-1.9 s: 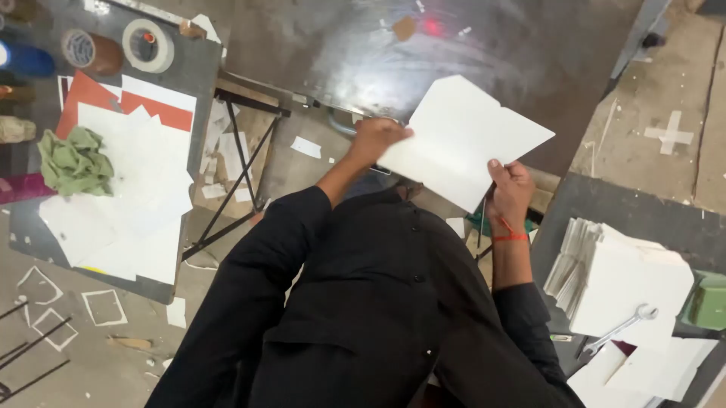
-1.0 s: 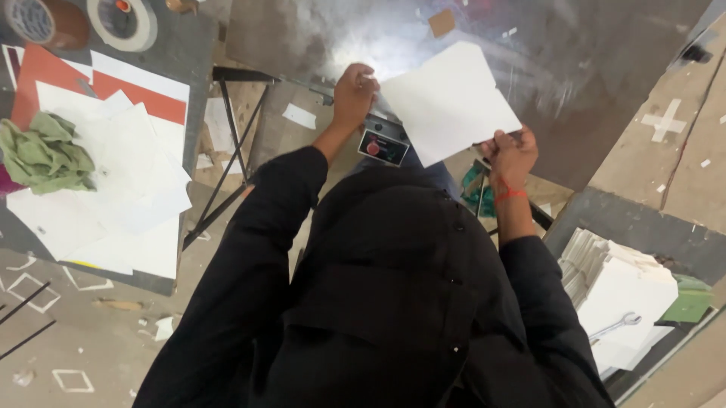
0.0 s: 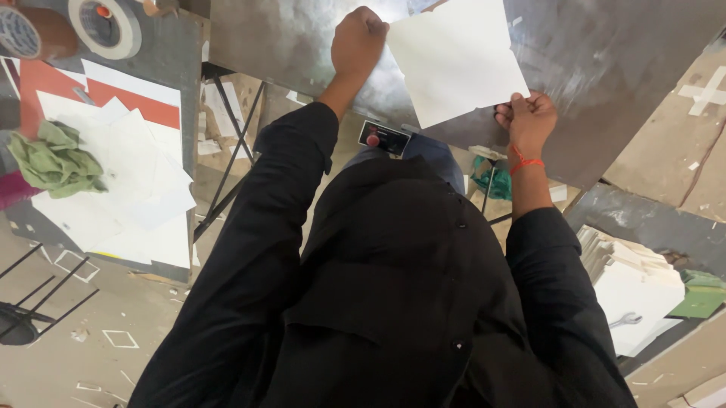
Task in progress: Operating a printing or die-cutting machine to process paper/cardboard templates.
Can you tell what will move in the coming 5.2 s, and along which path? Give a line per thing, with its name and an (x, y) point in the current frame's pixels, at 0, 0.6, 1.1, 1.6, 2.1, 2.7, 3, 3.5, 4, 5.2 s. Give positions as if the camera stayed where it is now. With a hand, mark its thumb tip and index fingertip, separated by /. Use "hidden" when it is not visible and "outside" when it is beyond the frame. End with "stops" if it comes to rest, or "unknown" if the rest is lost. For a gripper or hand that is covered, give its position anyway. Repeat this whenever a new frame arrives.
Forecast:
white die-cut paper envelope blank: (456, 57) (459, 57) (462, 56) (460, 58) (458, 55) (458, 56) (458, 58) (458, 60) (470, 31) (470, 31)
left hand: (384, 23)/(376, 28) (385, 26)/(378, 30) (387, 32)/(378, 35) (386, 35)/(377, 39) (390, 24)/(380, 28) (389, 18)/(380, 19) (390, 18)/(380, 22) (390, 20)/(380, 25) (380, 31)/(374, 24) (410, 79)/(417, 77)
right hand: (517, 92)/(517, 94) (524, 87)/(528, 86) (535, 80)/(544, 74) (533, 78)/(541, 71) (529, 86)/(535, 82) (529, 87)/(532, 85) (529, 87)/(531, 86) (530, 88)/(531, 87) (512, 94)/(521, 86) (446, 67)/(459, 26)

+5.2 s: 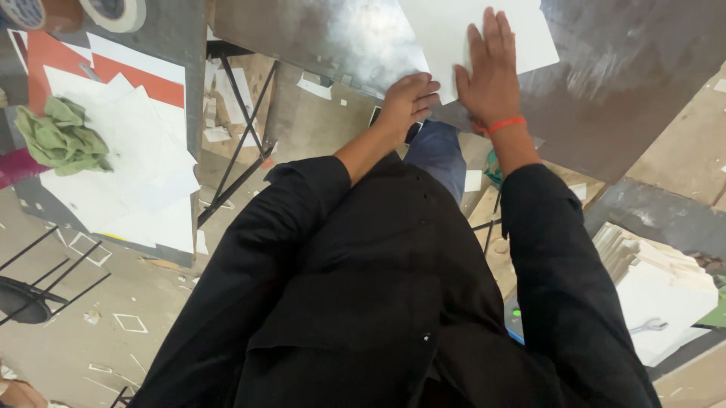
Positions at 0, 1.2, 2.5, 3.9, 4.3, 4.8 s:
left hand: (422, 78)/(430, 76) (411, 38)/(422, 4) (404, 67)/(407, 19) (409, 44)/outside (411, 36)/outside (379, 161)/(381, 122)
right hand: (459, 67)/(475, 25) (513, 91)/(519, 69) (506, 99)/(512, 80) (489, 75)/(516, 20) (491, 73)/(525, 12) (471, 115)/(486, 91)

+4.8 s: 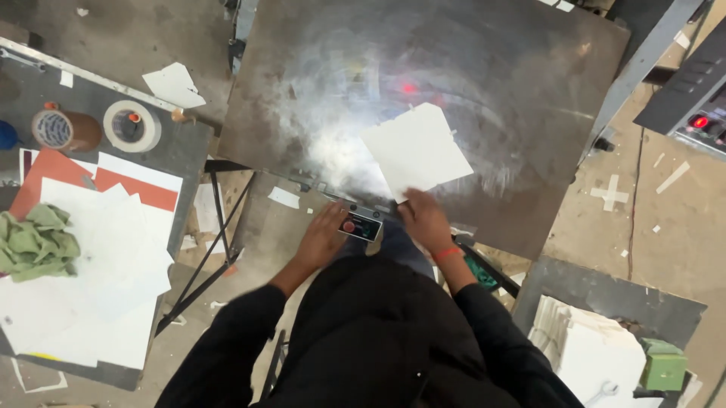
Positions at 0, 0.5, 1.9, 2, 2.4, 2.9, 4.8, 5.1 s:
left hand: (345, 236)/(347, 209) (325, 255)/(323, 259) (389, 251)/(387, 242) (389, 254)/(386, 243) (391, 252)/(387, 244) (386, 242)/(382, 238) (326, 218)/(338, 224) (314, 218)/(326, 215)
right hand: (404, 204)/(411, 190) (450, 239)/(453, 220) (426, 193)/(441, 163) (425, 190)/(441, 160) (425, 187)/(438, 154) (428, 174)/(435, 148) unknown

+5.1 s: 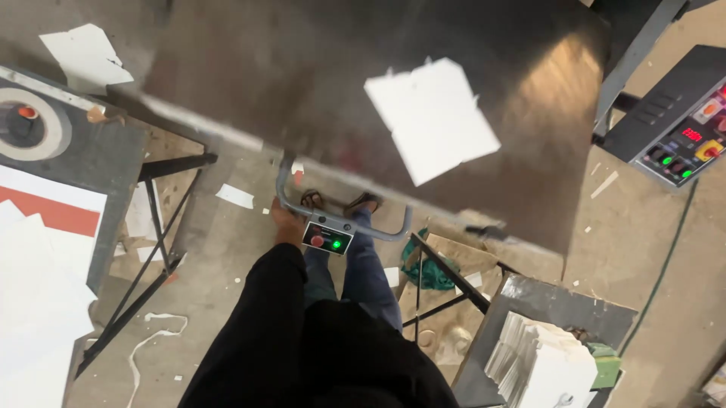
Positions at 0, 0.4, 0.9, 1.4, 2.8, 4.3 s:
white die-cut paper envelope blank: (432, 119) (432, 119) (395, 110) (400, 107) outside outside
left hand: (274, 195)/(288, 192) (330, 233)/(327, 234) (343, 105)/(332, 86) (338, 122)/(331, 97) (562, 209)/(547, 230) (553, 217)/(553, 231)
right hand: (431, 398)/(435, 387) (444, 276)/(444, 277) (431, 148)/(442, 145) (391, 181)/(384, 189) (679, 288)/(652, 267) outside/(692, 247)

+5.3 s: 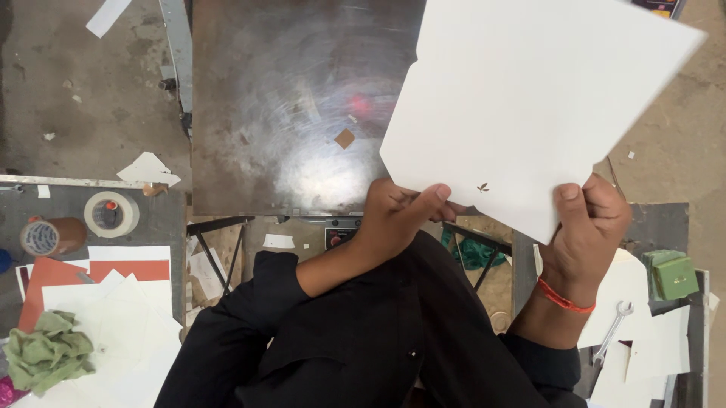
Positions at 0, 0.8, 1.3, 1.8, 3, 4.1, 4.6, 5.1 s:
white die-cut paper envelope blank: (531, 93) (522, 54) (547, 46) outside outside outside outside outside
left hand: (443, 189)/(450, 200) (387, 137)/(404, 146) (399, 135)/(416, 134) (365, 128)/(393, 129) (355, 142)/(383, 148) (358, 134)/(380, 136) (349, 132)/(373, 120) (353, 130)/(376, 123)
right hand: (569, 181)/(556, 173) (552, 181)/(544, 177) (605, 166)/(590, 167) (661, 187)/(615, 183) (668, 156)/(618, 176) (647, 155)/(605, 166) (634, 149)/(594, 163) (631, 151)/(592, 164)

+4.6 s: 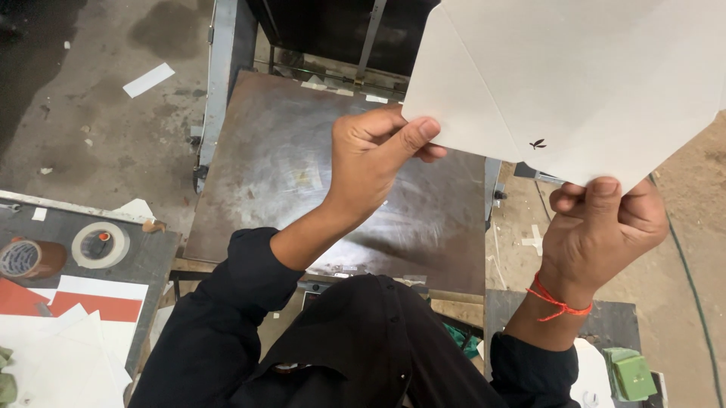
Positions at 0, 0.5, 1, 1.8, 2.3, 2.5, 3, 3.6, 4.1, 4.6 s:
white die-cut paper envelope blank: (567, 51) (562, 54) (544, 143) (542, 175) (532, 174) (525, 177) (521, 181) (520, 190) (524, 215) (500, 130)
left hand: (429, 124)/(441, 125) (429, 126)/(440, 130) (444, 94)/(453, 90) (452, 183)/(455, 189) (450, 190)/(452, 197) (445, 194)/(447, 202) (443, 201)/(445, 207) (427, 185)/(432, 166) (448, 184)/(452, 165) (463, 168)/(463, 191)
right hand: (613, 171)/(586, 188) (612, 174)/(584, 190) (588, 213)/(590, 164) (570, 251)/(566, 232) (565, 246)/(552, 245) (562, 242)/(572, 221) (558, 245)/(572, 224) (553, 242)/(556, 223) (605, 289)/(547, 246) (570, 272)/(524, 257)

